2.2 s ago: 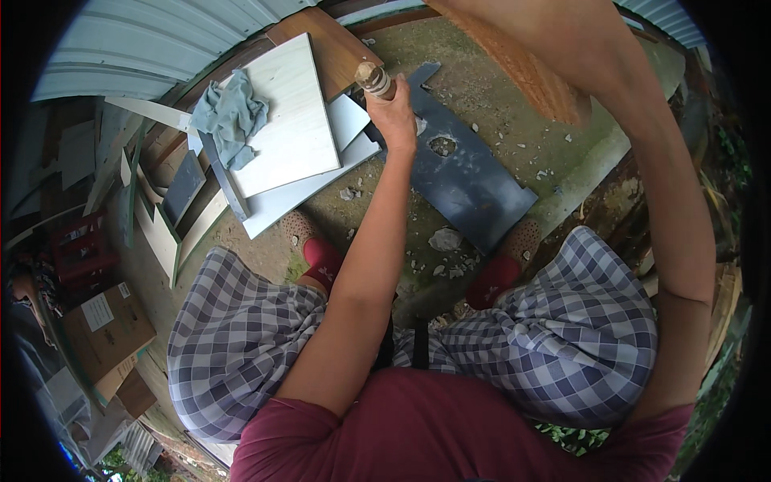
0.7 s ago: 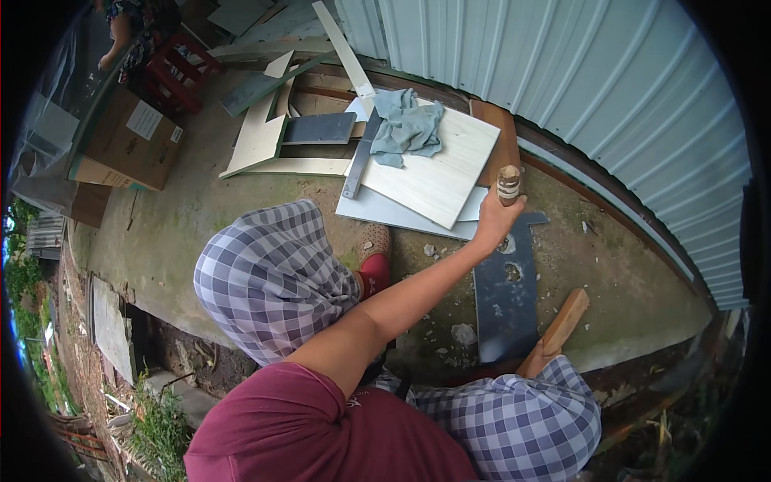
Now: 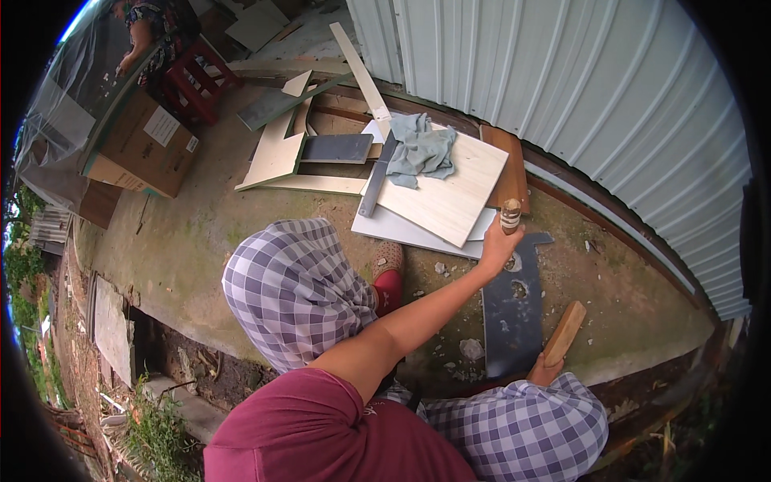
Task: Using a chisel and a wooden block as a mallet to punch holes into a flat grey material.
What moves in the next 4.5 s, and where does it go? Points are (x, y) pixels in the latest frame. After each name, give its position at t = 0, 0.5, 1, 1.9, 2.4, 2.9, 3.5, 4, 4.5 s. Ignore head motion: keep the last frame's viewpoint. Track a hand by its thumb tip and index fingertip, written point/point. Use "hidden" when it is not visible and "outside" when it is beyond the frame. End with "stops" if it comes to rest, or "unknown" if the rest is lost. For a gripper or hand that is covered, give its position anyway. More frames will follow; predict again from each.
wooden-handled chisel: (510, 225) (496, 229) (513, 256) (505, 282) (508, 278) (516, 283) (506, 298) (511, 253) (498, 232)
long wooden block: (559, 340) (557, 337) (557, 337) (549, 357) (514, 349) (572, 355) (556, 364) (543, 366) (560, 377)
dark grey panel with holes: (514, 307) (514, 307) (514, 307) (514, 307) (513, 302) (527, 288) (520, 312) (511, 312) (511, 312)
left hand: (523, 226)/(513, 215) (513, 233)/(505, 228) (522, 268)/(513, 257) (499, 291)/(504, 273) (501, 288)/(506, 268) (508, 296)/(511, 279) (502, 316)/(498, 299) (524, 266)/(516, 255) (520, 231)/(511, 226)
right hand: (543, 354)/(562, 355) (538, 355)/(555, 358) (540, 353)/(557, 355) (548, 357)/(538, 358) (517, 353)/(503, 343) (570, 357)/(564, 346) (564, 363)/(554, 353) (548, 368)/(530, 360) (568, 380)/(548, 369)

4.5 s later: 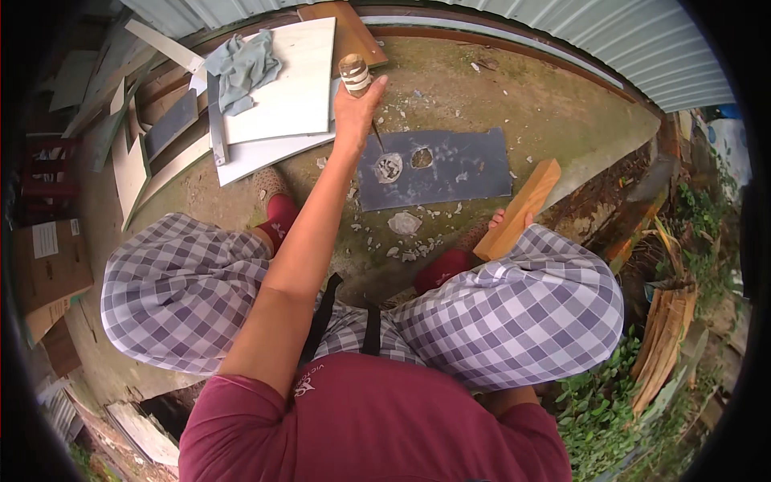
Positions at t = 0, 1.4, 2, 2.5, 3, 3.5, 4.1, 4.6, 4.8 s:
wooden-handled chisel: (360, 94) (376, 122) (372, 125) (367, 128) (366, 125) (342, 138) (345, 136) (346, 143) (347, 143)
long wooden block: (520, 210) (561, 154) (459, 83) (463, 51) (426, 123) (429, 115) (419, 126) (413, 128) (413, 133)
left hand: (383, 80)/(373, 81) (393, 124)/(386, 122) (389, 129)/(383, 126) (383, 136)/(378, 133) (382, 123)/(368, 115) (357, 124)/(347, 127) (366, 122)/(354, 116) (369, 128)/(353, 120) (369, 133)/(354, 123)
right hand: (532, 210)/(504, 207) (561, 168)/(539, 168) (483, 120)/(486, 72) (437, 70)/outside (438, 147)/(434, 100) (431, 137)/(429, 88) (430, 157)/(409, 100) (434, 163)/(409, 105) (431, 167)/(410, 108)

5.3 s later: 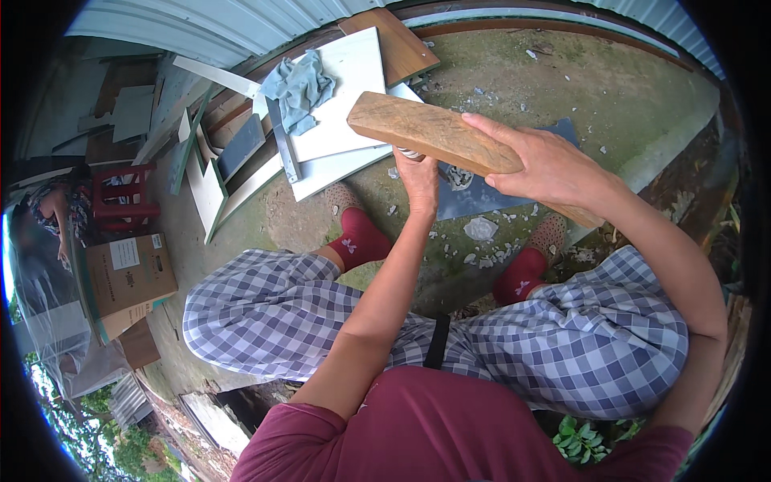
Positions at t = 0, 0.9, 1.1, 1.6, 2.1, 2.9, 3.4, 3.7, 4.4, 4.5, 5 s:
wooden-handled chisel: (416, 155) (402, 153) (407, 154) (413, 153) (426, 168) (432, 171) stops
long wooden block: (472, 147) (460, 130) (465, 138) (467, 133) (453, 148) (460, 156) stops
left hand: (436, 142)/(410, 131) (418, 135)/(410, 131) (424, 137)/(416, 132) (432, 137)/(423, 132) (441, 141)/(435, 135) (444, 147)/(440, 138) stops
right hand: (495, 184)/(469, 118) (494, 170)/(461, 104) (496, 175)/(461, 110) (499, 172)/(470, 106) (487, 183)/(451, 118) (494, 196)/(462, 124) stops

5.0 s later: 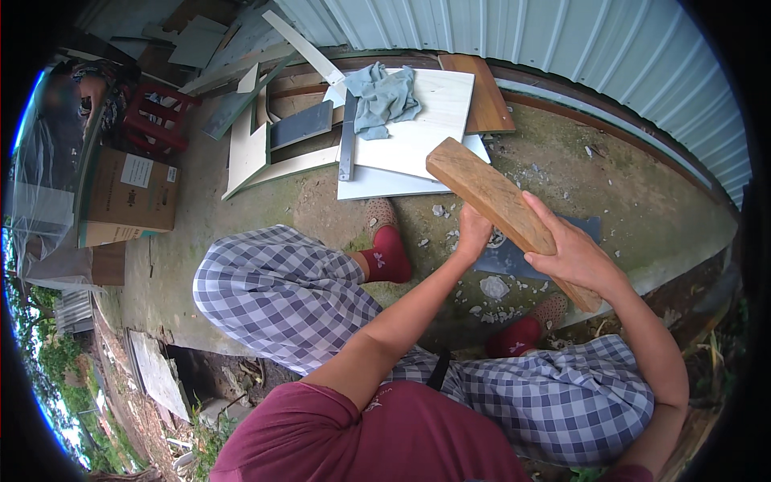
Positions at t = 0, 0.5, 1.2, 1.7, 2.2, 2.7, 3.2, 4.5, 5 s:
wooden-handled chisel: (477, 221) (473, 200) (474, 205) (473, 206) (472, 206) (472, 206) (473, 206) (477, 203) (477, 202)
long wooden block: (516, 217) (521, 185) (511, 193) (521, 217) stops
left hand: (496, 205)/(492, 195) (491, 196)/(482, 183) stops
right hand: (530, 261)/(528, 193) (537, 237)/(539, 164) (530, 244)/(528, 175) (530, 249)/(533, 189) (530, 253)/(531, 194) (528, 249)/(531, 189) stops

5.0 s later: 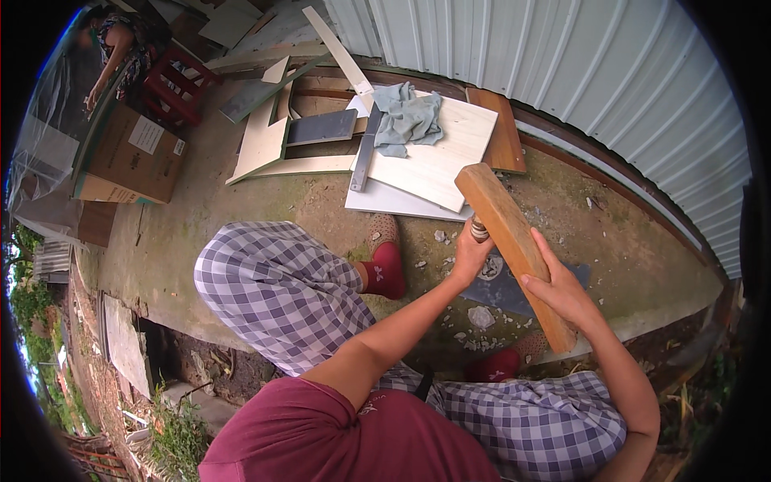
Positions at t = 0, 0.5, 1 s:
long wooden block: (519, 249) (519, 251) (527, 274)
right hand: (525, 281)/(536, 228) (525, 283)/(536, 230) (531, 288)/(539, 249)

